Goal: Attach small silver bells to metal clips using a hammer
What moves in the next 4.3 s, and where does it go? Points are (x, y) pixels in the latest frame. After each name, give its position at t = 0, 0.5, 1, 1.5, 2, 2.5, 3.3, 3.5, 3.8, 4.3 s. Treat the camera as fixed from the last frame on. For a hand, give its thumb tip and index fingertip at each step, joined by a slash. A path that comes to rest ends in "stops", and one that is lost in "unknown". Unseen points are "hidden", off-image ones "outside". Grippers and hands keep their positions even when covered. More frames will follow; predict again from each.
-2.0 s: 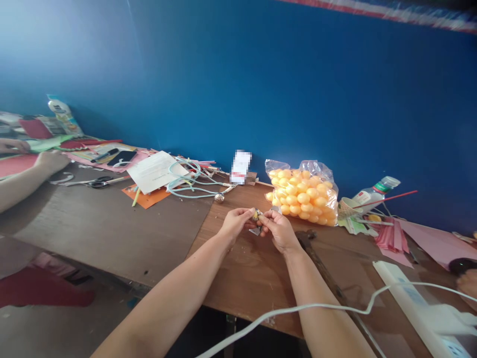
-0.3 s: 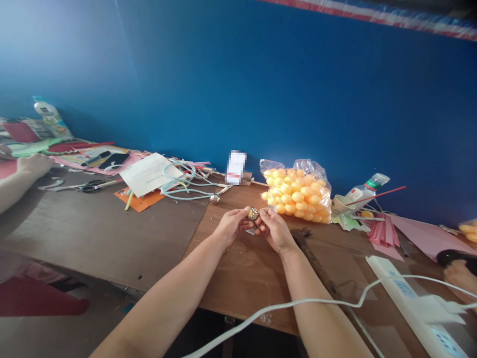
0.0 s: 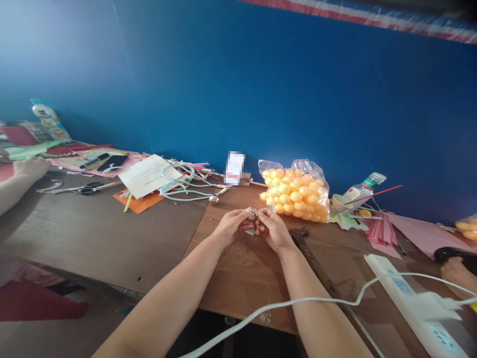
small yellow ball with silver metal studs: (252, 214) (250, 213) (252, 213) (251, 213) (251, 214) (250, 215) (241, 208) (242, 209) (242, 209) (245, 212)
left hand: (252, 209)/(255, 214) (255, 212)/(255, 215) (253, 211)/(256, 215) (255, 212)/(257, 217) (254, 213)/(257, 217) (252, 210)/(255, 217) (238, 202)/(249, 209) (238, 201)/(249, 209) (239, 201)/(248, 209) (242, 204)/(253, 212)
right hand: (259, 212)/(259, 215) (256, 214)/(255, 210) (251, 219)/(252, 207) (249, 221)/(251, 205) (249, 221)/(250, 206) (247, 223)/(249, 207) (252, 219)/(259, 204) (252, 219)/(258, 204) (250, 220)/(257, 204) (247, 223)/(252, 205)

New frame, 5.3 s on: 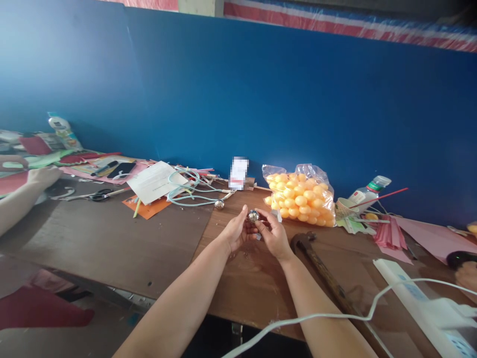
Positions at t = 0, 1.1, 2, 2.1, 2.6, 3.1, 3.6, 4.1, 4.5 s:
claw hammer with wooden handle: (321, 272) (326, 277) (315, 285) (305, 287) (293, 282) (307, 279) (337, 277) (335, 277) (331, 277)
left hand: (248, 207)/(259, 218) (252, 210)/(253, 216) (260, 225)/(257, 206) (260, 225)/(258, 206) stops
right hand: (257, 222)/(256, 210) (326, 270)/(325, 260) (319, 294)/(306, 281) (306, 292)/(296, 284) (294, 288)/(290, 296) (309, 292)/(305, 285) (346, 293)/(348, 282) (343, 294)/(345, 282) (316, 274)/(313, 261)

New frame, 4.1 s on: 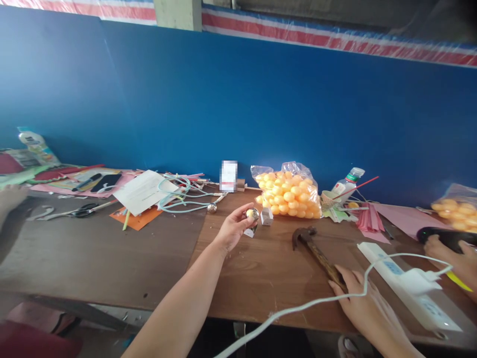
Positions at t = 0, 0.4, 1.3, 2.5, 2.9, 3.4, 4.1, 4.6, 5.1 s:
small yellow ball with silver metal studs: (252, 215) (251, 215) (231, 207) (246, 212) (247, 213) stops
left hand: (253, 219)/(252, 205) (255, 221)/(251, 207) (239, 206)/(231, 203) (248, 214)/(245, 207) (249, 216)/(245, 208) (249, 216)/(245, 208) (250, 216)/(245, 208) stops
right hand: (334, 279)/(334, 268) (307, 263)/(304, 251) (251, 225)/(250, 227) (257, 211)/(257, 210) (256, 211)/(255, 209) (260, 208)/(257, 207) (257, 213)/(256, 212) stops

